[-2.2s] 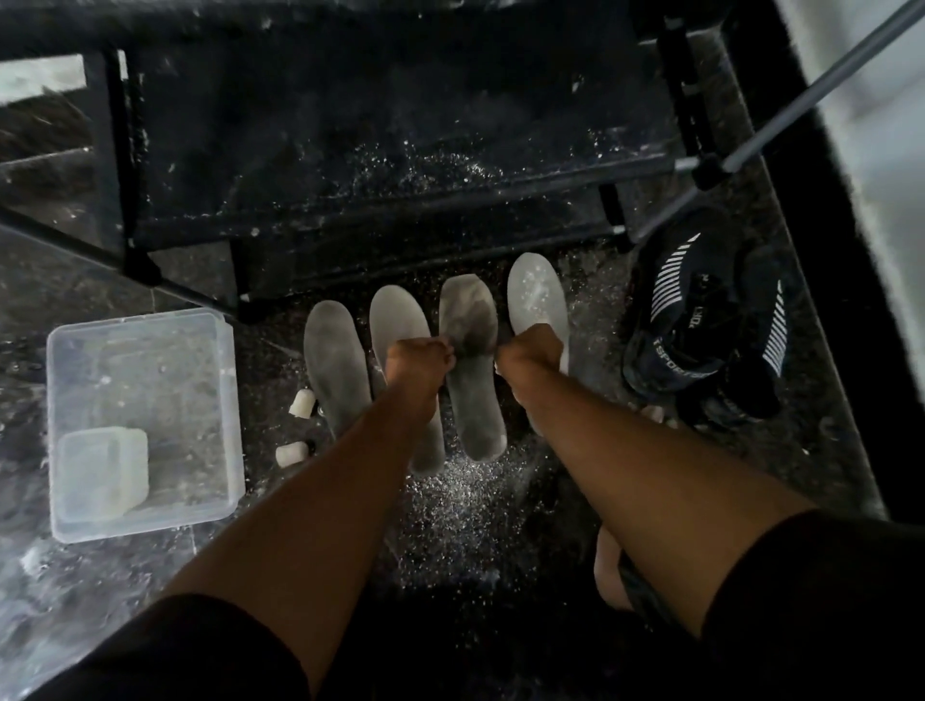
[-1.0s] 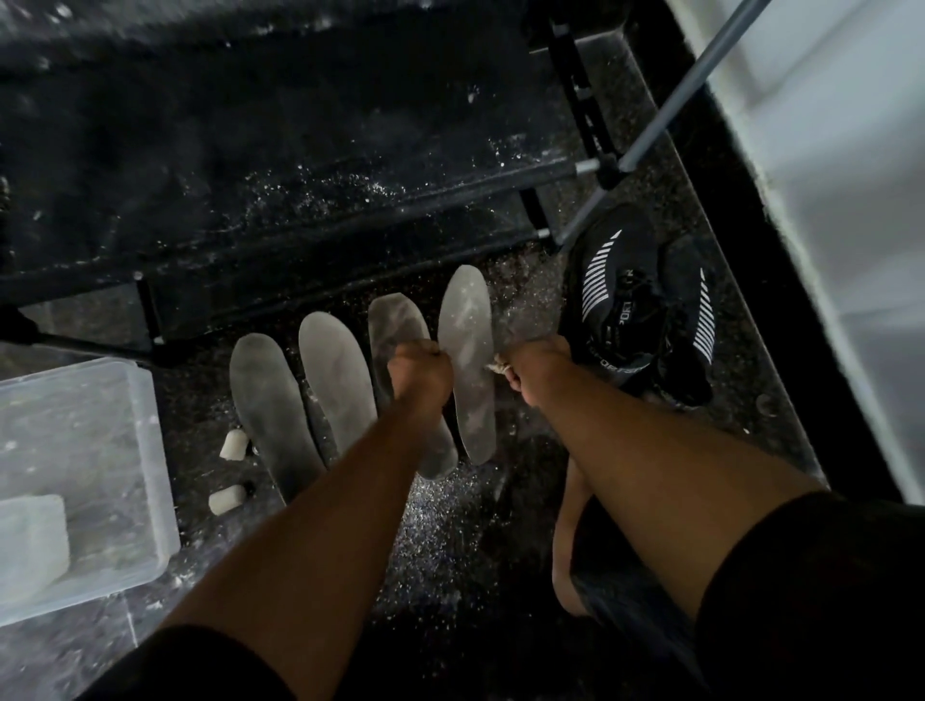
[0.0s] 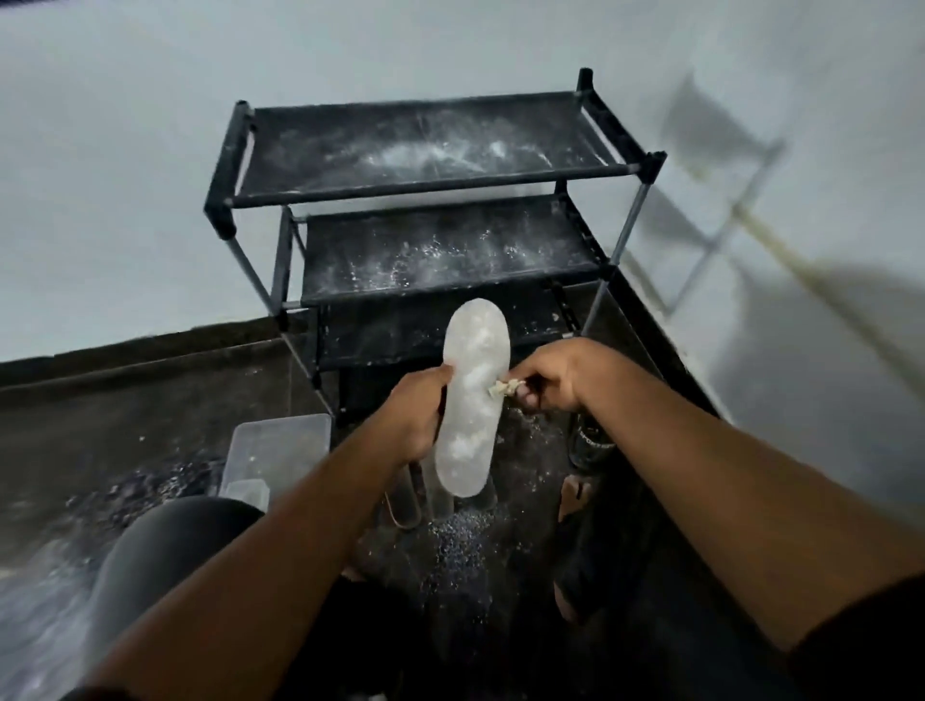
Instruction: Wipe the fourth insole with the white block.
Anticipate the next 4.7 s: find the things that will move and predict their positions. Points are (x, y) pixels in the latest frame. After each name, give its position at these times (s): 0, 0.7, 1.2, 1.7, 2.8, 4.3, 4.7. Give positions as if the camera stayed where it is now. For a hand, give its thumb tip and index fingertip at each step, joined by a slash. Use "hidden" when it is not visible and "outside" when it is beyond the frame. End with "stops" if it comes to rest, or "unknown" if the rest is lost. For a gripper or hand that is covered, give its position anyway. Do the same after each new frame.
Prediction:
powder-dusted light grey insole: (471, 396) (403, 385) (414, 370) (421, 361) (435, 363) (442, 368) (455, 371)
small white block: (503, 387) (440, 420) (419, 428) (417, 409) (422, 406) (448, 413) (451, 425)
left hand: (455, 370)/(471, 380) (391, 355)/(454, 372) (405, 352)/(466, 372) (404, 346)/(462, 366) (423, 350)/(478, 369) (425, 355)/(478, 375) (437, 365)/(480, 384)
right hand: (509, 384)/(504, 386) (444, 422)/(439, 406) (438, 428)/(421, 424) (436, 421)/(416, 410) (426, 410)/(421, 405) (452, 429)/(446, 422) (448, 439)/(449, 433)

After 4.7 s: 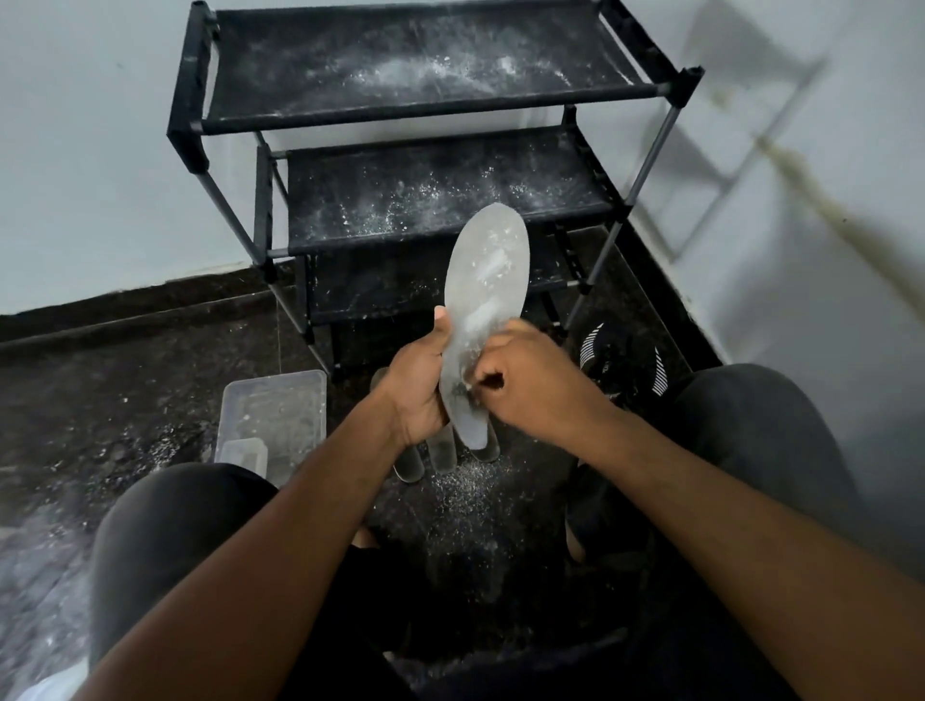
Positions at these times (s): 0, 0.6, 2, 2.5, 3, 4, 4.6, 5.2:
powder-dusted light grey insole: (478, 321) (480, 331) (454, 364) (448, 343) (463, 331) (435, 336) (439, 340) (463, 354)
small white block: (468, 380) (498, 339) (461, 376) (449, 384) (466, 351) (444, 381) (456, 343) (474, 316)
left hand: (448, 315)/(495, 335) (465, 311)/(497, 332) (442, 340)/(454, 357) (426, 329)/(469, 346) (441, 323)/(482, 343) (418, 320)/(464, 333) (419, 323)/(454, 339) (449, 336)/(483, 350)
right hand: (466, 395)/(466, 388) (498, 352)/(499, 340) (468, 395)/(454, 368) (452, 392)/(460, 386) (468, 370)/(470, 362) (452, 388)/(447, 380) (465, 357)/(462, 348) (483, 332)/(482, 328)

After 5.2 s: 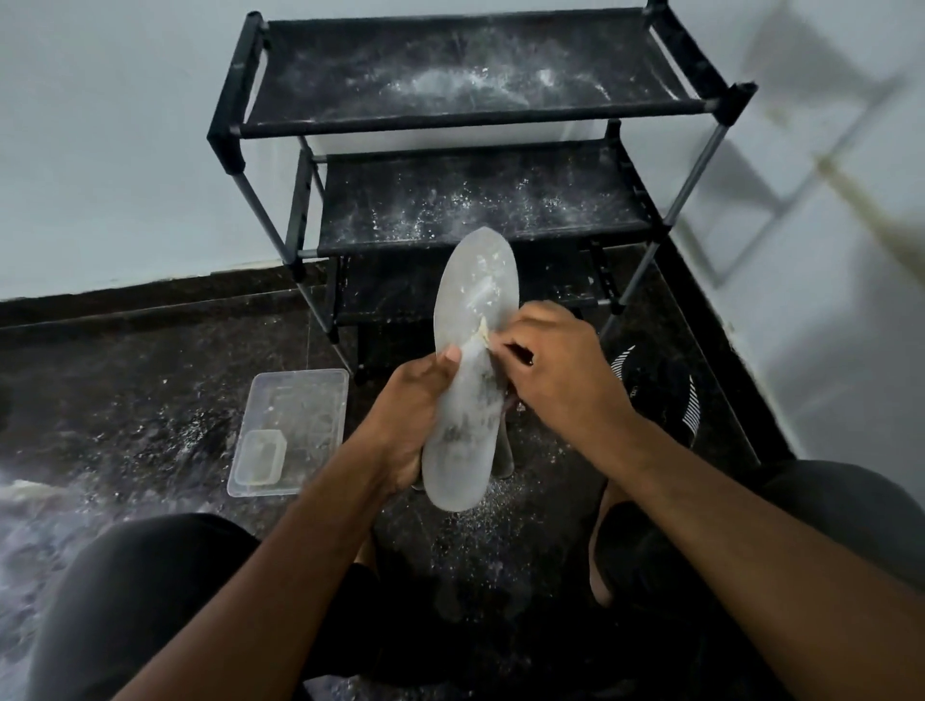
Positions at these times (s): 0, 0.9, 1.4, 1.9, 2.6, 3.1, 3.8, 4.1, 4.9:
powder-dusted light grey insole: (470, 370) (481, 386) (476, 379) (476, 370) (472, 374) (478, 399) (479, 409) (480, 404) (474, 419)
small white block: (484, 332) (483, 332) (471, 345) (451, 389) (449, 387) (489, 335) (490, 339) (497, 333) (477, 349)
left hand: (457, 351)/(491, 368) (475, 381)/(503, 370) (457, 402)/(494, 372) (454, 404)/(488, 371) (454, 382)/(488, 368) (451, 392)/(490, 374) (459, 355)/(492, 360) (457, 354)/(489, 357) (476, 367)/(497, 375)
right hand: (492, 350)/(492, 345) (489, 347)/(485, 338) (478, 358)/(476, 347) (456, 403)/(455, 400) (460, 396)/(459, 385) (503, 345)/(491, 334) (500, 350)/(495, 334) (510, 344)/(501, 332) (490, 362)/(484, 349)

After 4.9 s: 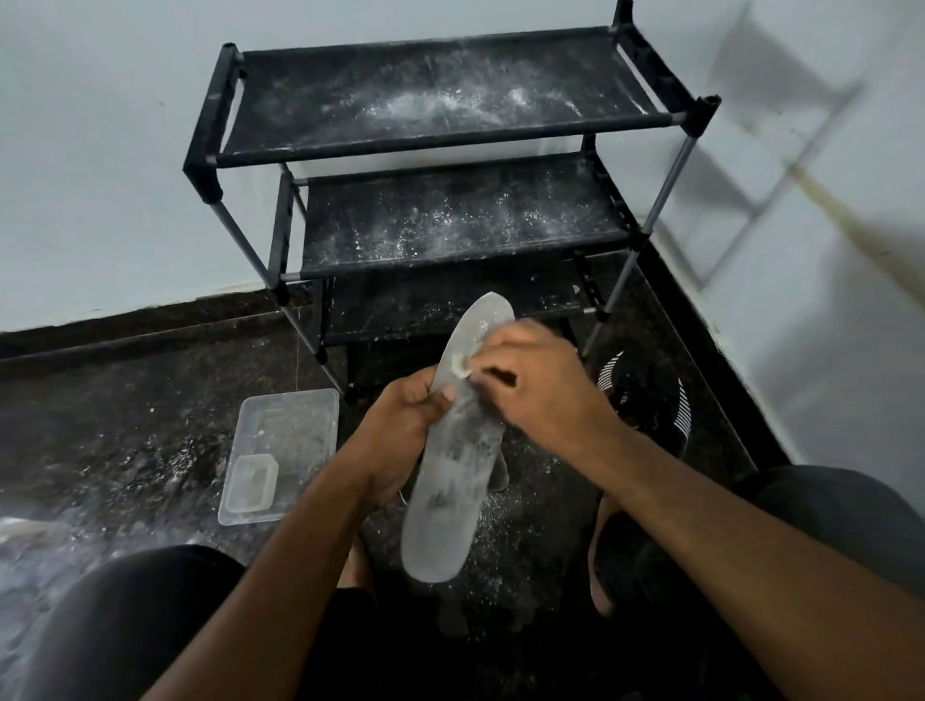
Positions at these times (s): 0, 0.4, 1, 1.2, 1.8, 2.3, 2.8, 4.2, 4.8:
powder-dusted light grey insole: (461, 438) (469, 452) (471, 451) (466, 454) (459, 450) (451, 449) (462, 446) (464, 455) (471, 463)
small white block: (461, 367) (461, 358) (475, 350) (466, 367) (482, 345) (438, 401) (452, 380) (449, 366) (449, 371)
left hand: (461, 386)/(482, 392) (471, 397)/(494, 382) (467, 396)/(492, 376) (462, 396)/(488, 383) (459, 390)/(481, 382) (436, 375)/(471, 385) (431, 370)/(470, 373) (439, 373)/(475, 371) (456, 380)/(490, 378)
right hand: (475, 380)/(468, 366) (476, 367)/(474, 359) (488, 353)/(482, 346) (477, 370)/(472, 365) (495, 348)/(491, 343) (450, 406)/(442, 400) (466, 383)/(461, 380) (464, 388)/(447, 377) (462, 390)/(454, 378)

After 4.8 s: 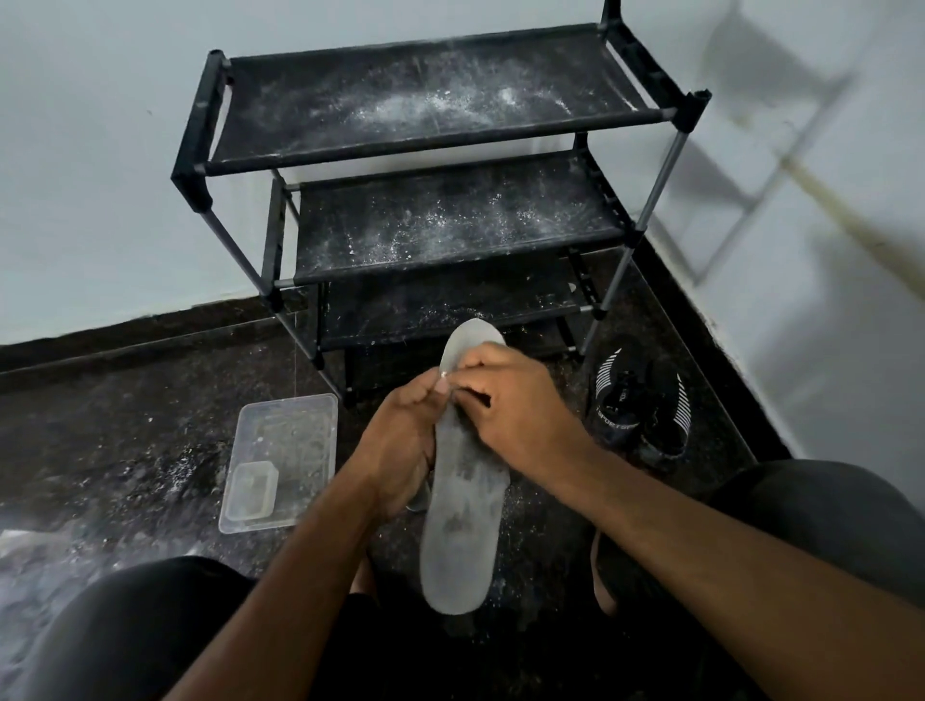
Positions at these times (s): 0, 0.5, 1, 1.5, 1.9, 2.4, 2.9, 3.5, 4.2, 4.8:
powder-dusted light grey insole: (468, 468) (466, 475) (479, 493) (479, 496) (475, 496) (464, 498) (472, 485) (461, 472) (464, 467) (453, 450)
small white block: (444, 376) (462, 351) (449, 369) (481, 337) (443, 364) (476, 339) (432, 397) (479, 341) (477, 354) (476, 354)
left hand: (451, 384)/(485, 382) (465, 402)/(489, 391) (475, 423)/(494, 392) (474, 423)/(500, 385) (469, 428)/(496, 388) (467, 431)/(494, 367) (460, 427)/(483, 399) (451, 409)/(473, 383) (444, 412)/(478, 383) (436, 394)/(460, 367)
right hand: (457, 394)/(448, 383) (472, 358)/(469, 353) (459, 372)/(454, 370) (488, 339)/(485, 339) (456, 369)/(453, 366) (484, 341)/(485, 337) (435, 403)/(441, 405) (488, 345)/(488, 346) (476, 352)/(476, 354) (478, 353)/(477, 353)

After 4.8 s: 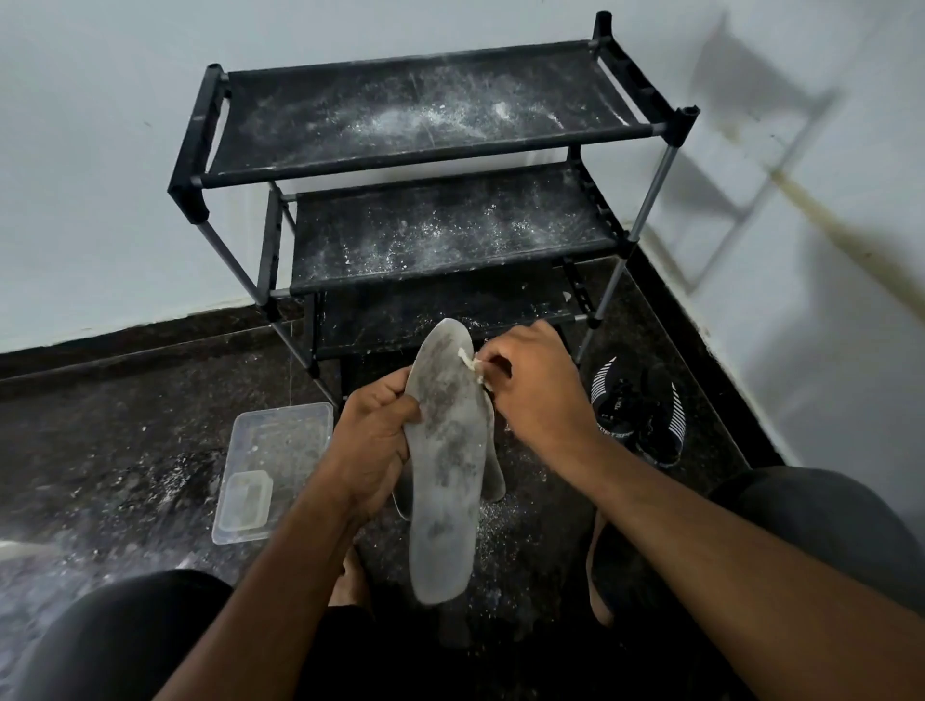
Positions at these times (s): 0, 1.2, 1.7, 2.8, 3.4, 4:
powder-dusted light grey insole: (448, 460) (436, 420) (442, 424) (465, 452) (462, 449) (444, 433)
small white block: (471, 364) (452, 378) (455, 374) (434, 392) (438, 377) (415, 428)
left hand: (431, 404)/(455, 377) (424, 387)/(452, 391) (431, 390)/(457, 393) (465, 436)/(485, 420) (459, 430)/(481, 409) (415, 380)/(455, 391)
right hand: (473, 363)/(472, 363) (455, 391)/(450, 387) (469, 375)/(465, 375) (442, 383)/(441, 386) (451, 379)/(447, 379) (436, 435)/(417, 435)

